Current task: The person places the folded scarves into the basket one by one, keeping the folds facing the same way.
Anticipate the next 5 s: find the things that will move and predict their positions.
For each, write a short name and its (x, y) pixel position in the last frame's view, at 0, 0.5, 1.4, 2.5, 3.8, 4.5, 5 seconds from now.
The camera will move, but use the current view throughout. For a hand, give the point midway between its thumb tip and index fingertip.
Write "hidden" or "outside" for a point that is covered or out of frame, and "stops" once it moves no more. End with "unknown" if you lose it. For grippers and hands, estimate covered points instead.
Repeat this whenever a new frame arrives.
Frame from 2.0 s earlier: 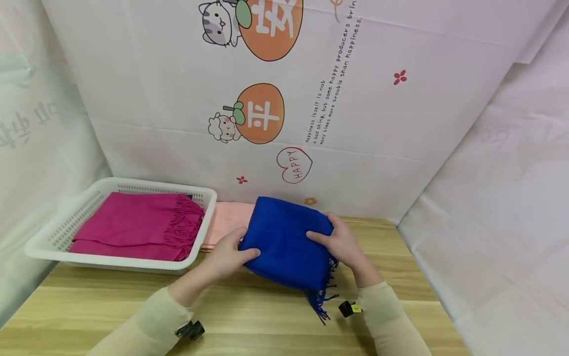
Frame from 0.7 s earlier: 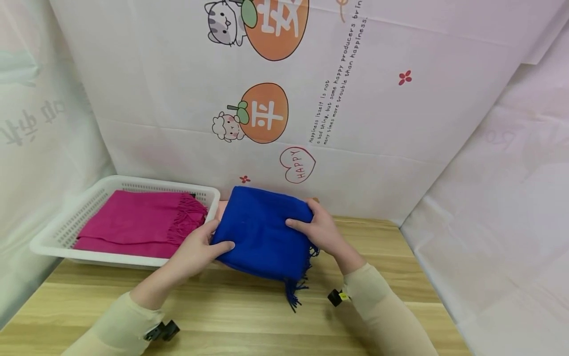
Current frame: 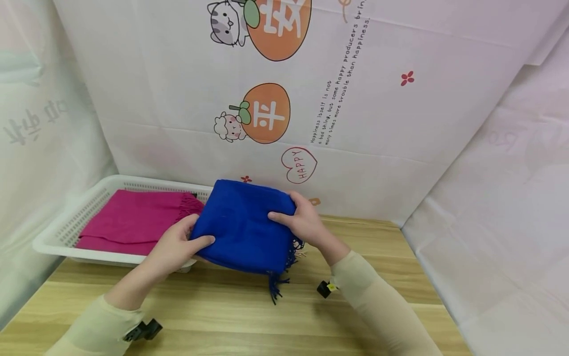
blue fringed scarf: (246, 226) (228, 223) (202, 214) (169, 205) (136, 208) (138, 214) (140, 219)
left hand: (220, 231) (201, 228) (172, 220) (137, 206) (98, 212) (94, 216) (95, 221)
right hand: (278, 205) (261, 201) (238, 191) (207, 183) (175, 185) (174, 189) (175, 192)

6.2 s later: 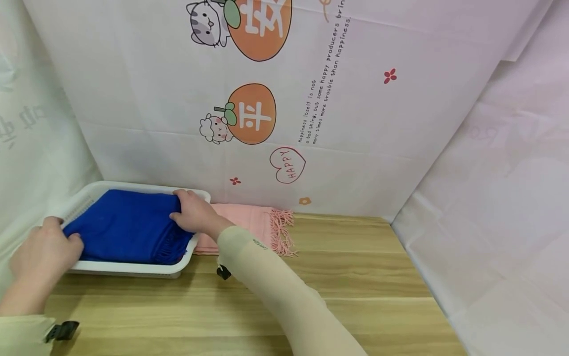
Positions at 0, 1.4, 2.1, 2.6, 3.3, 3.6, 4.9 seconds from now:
left hand: (67, 231) (95, 218) (119, 218) (140, 216) (163, 214) (174, 213) (226, 216)
right hand: (176, 203) (190, 207) (207, 211) (223, 213) (249, 213) (256, 213) (284, 211)

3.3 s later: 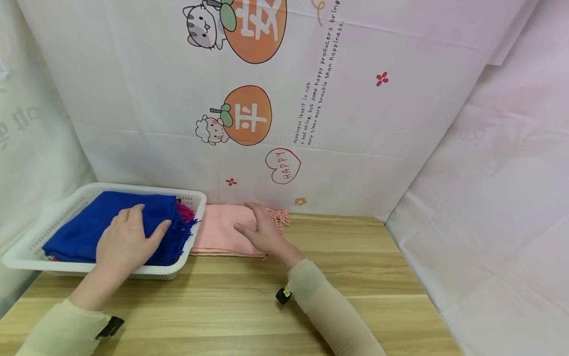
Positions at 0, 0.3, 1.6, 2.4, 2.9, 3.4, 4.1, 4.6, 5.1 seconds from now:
light pink fringed scarf: (234, 230) (234, 230) (234, 230) (234, 230) (234, 230) (237, 230) (236, 232) (239, 235) (246, 240)
left hand: (159, 215) (170, 214) (222, 217) (242, 231) (241, 240) (233, 237) (233, 243) (236, 249) (241, 256)
right hand: (245, 213) (253, 213) (280, 211) (281, 206) (281, 206) (272, 212) (266, 216) (271, 220) (279, 225)

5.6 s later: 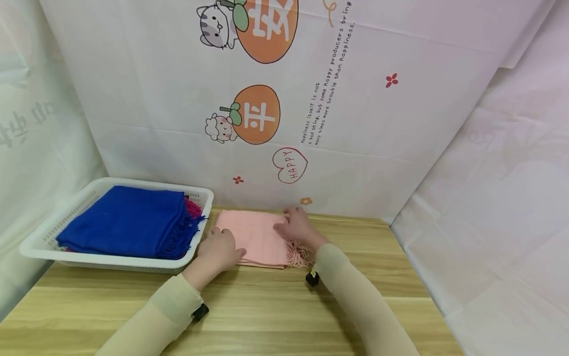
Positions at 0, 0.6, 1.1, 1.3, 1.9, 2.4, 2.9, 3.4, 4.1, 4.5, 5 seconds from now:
light pink fringed scarf: (254, 238) (256, 240) (263, 249) (265, 252) (267, 256) (268, 256) (269, 258) (269, 258) (270, 260) (270, 259) (270, 255)
left hand: (240, 246) (230, 245) (237, 256) (239, 257) (243, 259) (242, 255) (245, 250) (244, 250) (244, 252) (244, 251) (244, 247)
right hand: (284, 219) (278, 222) (286, 231) (289, 234) (291, 241) (291, 241) (294, 235) (295, 235) (294, 236) (294, 235) (293, 231)

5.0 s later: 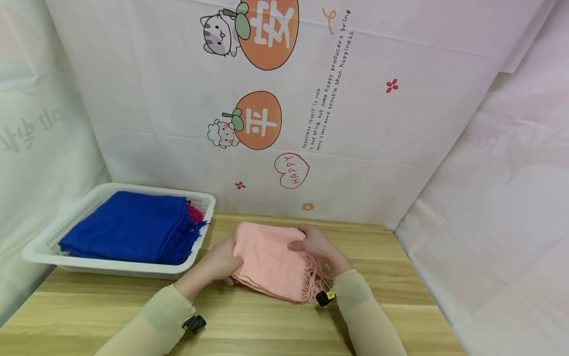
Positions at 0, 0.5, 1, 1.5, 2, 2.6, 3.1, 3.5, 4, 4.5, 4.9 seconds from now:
light pink fringed scarf: (271, 260) (271, 257) (267, 251) (263, 248) (256, 244) (245, 235) (233, 226) (222, 219) (206, 214) (188, 212) (176, 211)
left hand: (246, 252) (245, 248) (242, 241) (238, 238) (228, 238) (215, 233) (201, 225) (190, 219) (172, 212) (154, 208) (139, 210)
right hand: (294, 236) (294, 236) (292, 231) (289, 228) (283, 223) (274, 212) (264, 204) (256, 196) (242, 192) (227, 191) (217, 189)

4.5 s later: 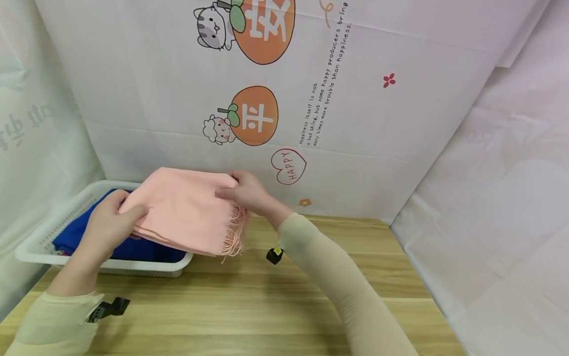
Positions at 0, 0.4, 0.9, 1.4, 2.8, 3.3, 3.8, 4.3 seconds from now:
light pink fringed scarf: (184, 210) (172, 209) (157, 208) (143, 211) (127, 217) stops
left hand: (149, 206) (134, 208) (117, 207) (101, 209) (81, 213) (82, 214) (83, 213) (90, 211)
right hand: (224, 188) (213, 186) (202, 184) (191, 187) (178, 185) (181, 187) (179, 187) (158, 199)

